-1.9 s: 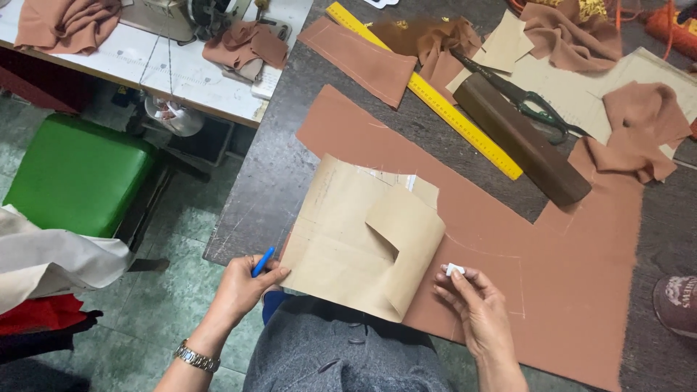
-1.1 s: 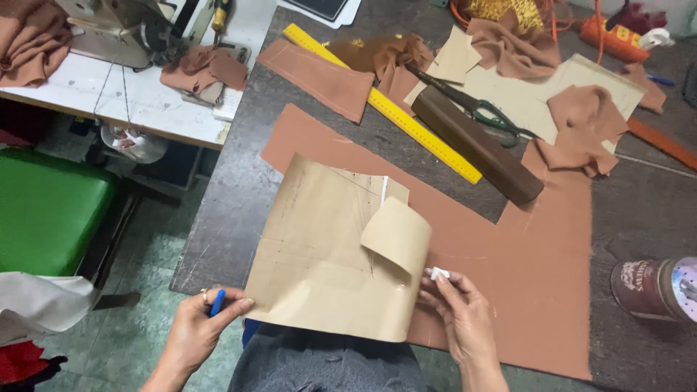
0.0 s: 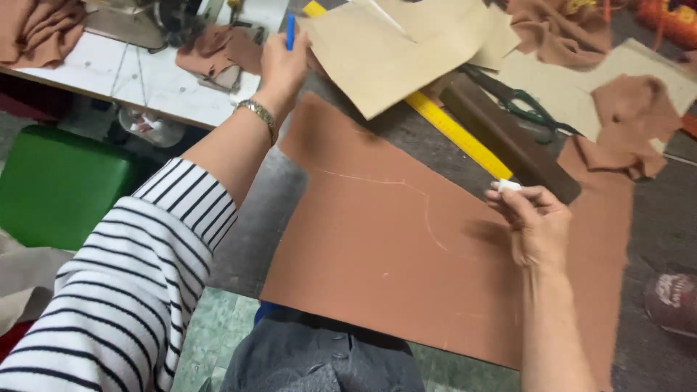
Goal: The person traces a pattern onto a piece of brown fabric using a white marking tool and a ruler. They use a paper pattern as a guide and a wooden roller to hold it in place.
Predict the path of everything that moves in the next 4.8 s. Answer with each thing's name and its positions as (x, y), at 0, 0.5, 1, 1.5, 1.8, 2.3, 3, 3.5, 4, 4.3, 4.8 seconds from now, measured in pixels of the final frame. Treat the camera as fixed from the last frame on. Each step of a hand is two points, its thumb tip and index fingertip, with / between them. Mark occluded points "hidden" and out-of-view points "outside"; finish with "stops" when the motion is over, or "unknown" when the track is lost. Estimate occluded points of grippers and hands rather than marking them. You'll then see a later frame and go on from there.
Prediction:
blue seam ripper: (291, 30) (406, 140) (449, 162) (449, 162) (449, 162) (449, 162) (445, 163) (302, 59) (93, 42) (96, 37) (95, 44)
yellow ruler: (423, 105) (423, 105) (423, 105) (459, 120) (528, 129) (558, 49) (533, 120) (426, 133) (353, 146) (318, 152) (218, 198)
white tailor's chalk: (507, 186) (495, 233) (517, 313) (521, 324) (527, 327) (656, 225) (594, 237) (524, 222) (458, 227) (422, 230) (362, 227)
left hand: (304, 37)/(301, 57) (402, 143)/(396, 146) (435, 135)/(435, 135) (440, 125)/(443, 126) (496, 130)/(512, 130) outside (432, 159)/(437, 140) (282, 74)/(280, 70) (79, 48)/(77, 53) (86, 39)/(70, 26) (137, 145)/(149, 140)
right hand: (503, 191)/(510, 195) (492, 241)/(500, 226) (517, 319)/(519, 309) (521, 329)/(522, 322) (524, 330)/(526, 322) (656, 222)/(657, 217) (594, 238)/(595, 237) (519, 218)/(518, 224) unknown

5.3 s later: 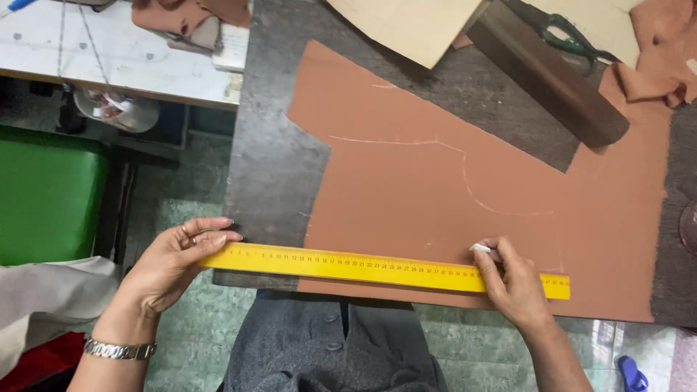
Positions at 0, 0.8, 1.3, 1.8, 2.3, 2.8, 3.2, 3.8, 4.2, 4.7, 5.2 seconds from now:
yellow ruler: (383, 271) (394, 259) (397, 256) (397, 262) (396, 271) (395, 255) (394, 250) stops
white tailor's chalk: (481, 248) (586, 272) (584, 273) (583, 273) (586, 273) (583, 269) (581, 266) (576, 268) stops
left hand: (223, 241)/(229, 225) (224, 245)/(220, 233) (226, 235)/(218, 232) (224, 243)/(215, 242) (221, 262)/(213, 260) (222, 233)/(213, 232) (226, 224)/(216, 227) stops
right hand: (477, 254)/(478, 253) (586, 270)/(585, 275) (583, 272)/(583, 277) (583, 271)/(583, 276) (585, 271)/(586, 277) (581, 265)/(584, 272) (580, 264)/(579, 272) (575, 267)/(575, 272) stops

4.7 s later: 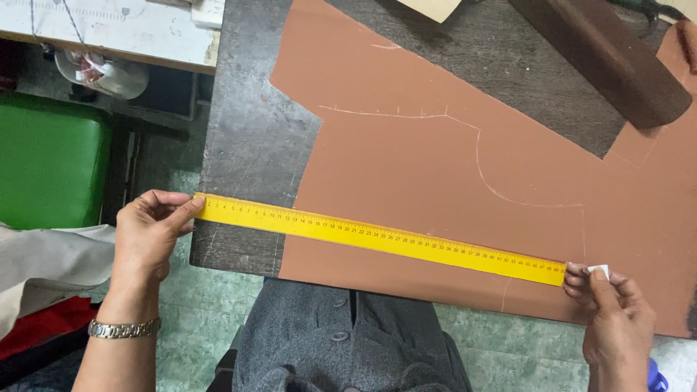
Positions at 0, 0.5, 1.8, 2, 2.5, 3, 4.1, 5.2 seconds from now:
white tailor's chalk: (598, 271) (596, 271) (596, 271) (596, 271) (598, 271) (366, 210) (515, 250) (518, 249)
left hand: (200, 198)/(189, 202) (200, 197)/(190, 200) (201, 198)/(190, 200) (201, 198)/(190, 201) (200, 197)/(187, 198) (342, 275)/(322, 230) (206, 209)/(194, 203) (217, 221)/(186, 205)
right hand: (598, 270)/(596, 274) (596, 268)/(595, 275) (594, 268)/(594, 274) (595, 267)/(591, 273) (599, 267)/(595, 274) (370, 217)/(363, 210) (521, 253)/(519, 255) (513, 250)/(518, 252)

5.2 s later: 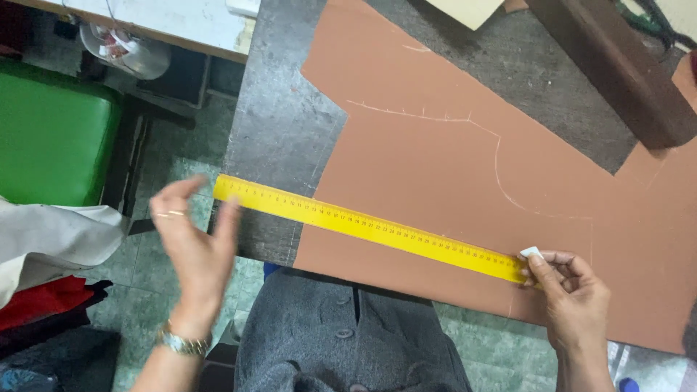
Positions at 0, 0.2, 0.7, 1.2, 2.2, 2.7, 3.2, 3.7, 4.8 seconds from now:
yellow ruler: (390, 235) (389, 232) (381, 229) (383, 230) (382, 230) (385, 230) (389, 235) (386, 234) (427, 251)
white tailor's chalk: (530, 253) (432, 215) (315, 195) (342, 205) (441, 229) (491, 246) (499, 261) (501, 261) (437, 326)
left hand: (241, 202)/(211, 184) (345, 263)/(327, 218) (382, 259)/(352, 234) (384, 251)/(353, 224) (378, 291)/(400, 229) (371, 271)/(366, 221) (218, 186)/(220, 184) (214, 181)/(208, 182) (409, 63)/(403, 66)
right hand: (526, 253)/(529, 255) (429, 218)/(433, 221) (316, 192)/(316, 197) (347, 203)/(350, 211) (449, 235)/(444, 232) (494, 250)/(489, 243) (502, 263)/(501, 261) (507, 263)/(505, 261) (440, 332)/(436, 329)

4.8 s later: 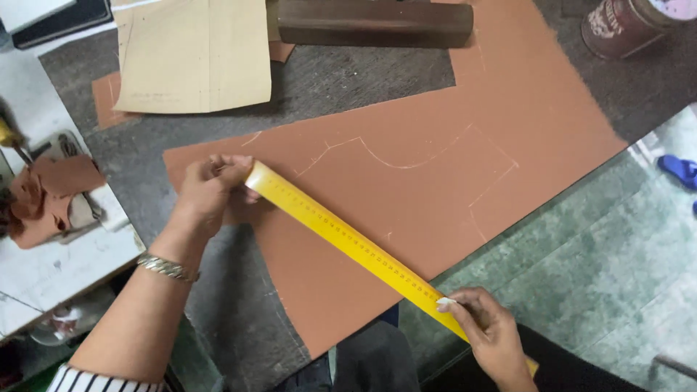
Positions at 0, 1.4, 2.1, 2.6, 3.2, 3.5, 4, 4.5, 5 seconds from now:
yellow ruler: (383, 265) (374, 265) (386, 258) (387, 255) stops
white tailor's chalk: (445, 303) (427, 295) (434, 289) (434, 287) (435, 284) (435, 284) (434, 283) (434, 283) (428, 251)
left hand: (250, 163)/(251, 166) (297, 203)/(299, 191) (312, 201)/(317, 177) (313, 201)/(318, 177) stops
right hand: (451, 306)/(448, 305) (434, 304)/(433, 298) (440, 298)/(439, 293) (440, 296)/(436, 293) (441, 294)/(440, 290) (442, 293)/(439, 290) (441, 292)/(439, 291) (441, 293)/(438, 291) (429, 257)/(430, 254)

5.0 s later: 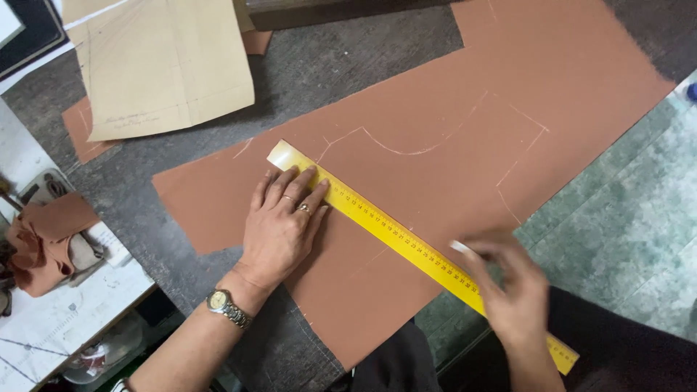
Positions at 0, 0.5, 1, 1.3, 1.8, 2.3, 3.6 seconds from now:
yellow ruler: (414, 250) (391, 239) (388, 242) (394, 242) (397, 247) (406, 249) (400, 243)
white tailor's chalk: (458, 246) (304, 145) (297, 149) (323, 170) (324, 171) (396, 221) (480, 307)
left hand: (325, 205)/(326, 182) (338, 228)/(330, 188) (348, 242)/(342, 204) (347, 247)/(350, 201) (348, 272)/(359, 215) (353, 269)/(356, 222) (376, 287)/(385, 226)
right hand: (460, 253)/(461, 249) (310, 143)/(306, 140) (303, 141)/(305, 148) (333, 164)/(335, 172) (334, 164)/(336, 176) (400, 222)/(406, 219) (489, 311)/(488, 310)

